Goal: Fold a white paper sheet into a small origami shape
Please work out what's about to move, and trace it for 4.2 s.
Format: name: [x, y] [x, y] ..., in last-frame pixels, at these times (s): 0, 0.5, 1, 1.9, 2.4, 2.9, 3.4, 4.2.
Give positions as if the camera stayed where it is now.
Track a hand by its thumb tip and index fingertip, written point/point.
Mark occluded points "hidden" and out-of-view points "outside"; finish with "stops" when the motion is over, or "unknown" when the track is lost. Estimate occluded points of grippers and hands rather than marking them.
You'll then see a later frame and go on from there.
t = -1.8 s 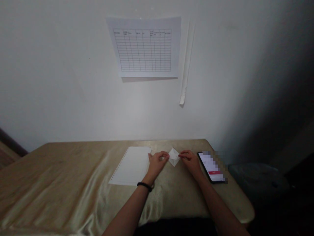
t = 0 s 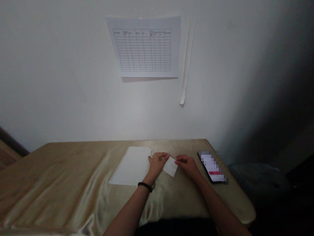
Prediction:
right hand: [176, 161]/[176, 161] [176, 161]/[176, 161] [176, 161]/[176, 161] [180, 159]/[178, 159] [179, 162]/[178, 161] [180, 162]/[178, 160] [180, 162]/[178, 162] [181, 167]/[181, 168]

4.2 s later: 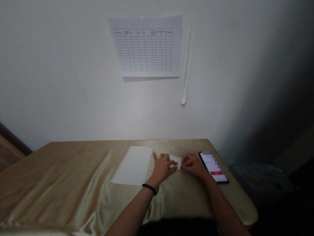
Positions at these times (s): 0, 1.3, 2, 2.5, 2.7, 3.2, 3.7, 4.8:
right hand: [182, 167]/[182, 168] [182, 166]/[182, 166] [182, 162]/[182, 162] [182, 163]/[182, 163] [181, 167]/[182, 168] [184, 159]/[183, 159] [183, 162]/[181, 162] [182, 165]/[181, 166]

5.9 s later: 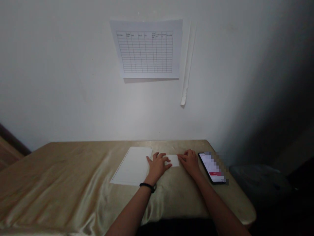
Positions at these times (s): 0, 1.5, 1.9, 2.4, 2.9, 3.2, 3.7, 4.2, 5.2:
right hand: [180, 157]/[178, 155] [181, 162]/[180, 162] [181, 166]/[181, 166] [180, 158]/[178, 156] [179, 163]/[178, 163] [181, 161]/[178, 159] [179, 164]/[179, 165] [183, 159]/[182, 159] [182, 160]/[178, 157]

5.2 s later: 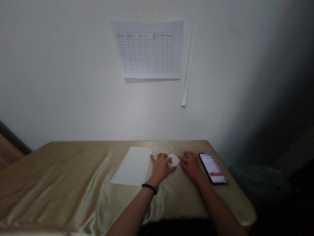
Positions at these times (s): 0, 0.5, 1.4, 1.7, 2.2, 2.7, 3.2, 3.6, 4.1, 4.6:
left hand: [175, 169]/[172, 164] [169, 163]/[170, 163] [169, 163]/[168, 160] [169, 163]/[168, 160] [169, 163]/[167, 161] [169, 163]/[167, 160] [169, 163]/[167, 160] [169, 163]/[167, 160] [169, 163]/[167, 160] [171, 165]/[167, 160]
right hand: [182, 161]/[179, 157] [181, 162]/[177, 156] [175, 157]/[173, 157] [171, 159]/[169, 158] [177, 155]/[175, 154] [171, 158]/[170, 157] [176, 156]/[174, 154] [174, 157]/[172, 155] [174, 157]/[172, 155] [178, 155]/[175, 153]

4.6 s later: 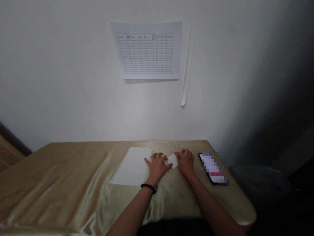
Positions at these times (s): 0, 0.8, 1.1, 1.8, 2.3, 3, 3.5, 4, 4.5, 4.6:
right hand: [177, 155]/[175, 153] [181, 157]/[179, 156] [179, 157]/[178, 156] [179, 160]/[178, 160] [180, 157]/[178, 156] [179, 164]/[178, 163] [180, 164]/[178, 163] stops

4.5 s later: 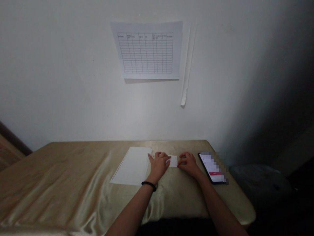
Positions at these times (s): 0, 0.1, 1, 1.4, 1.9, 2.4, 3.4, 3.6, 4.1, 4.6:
left hand: [169, 161]/[171, 158] [169, 161]/[171, 158] [171, 163]/[171, 158] [170, 168]/[170, 160] [169, 162]/[171, 161] [167, 157]/[168, 157] [173, 165]/[172, 164] stops
right hand: [180, 166]/[178, 165] [180, 166]/[178, 165] [182, 165]/[178, 164] [184, 163]/[177, 156] [182, 162]/[178, 157] [181, 156]/[180, 155] [180, 161]/[178, 161] [180, 161]/[179, 161] [179, 167]/[180, 167] [182, 160]/[183, 161]

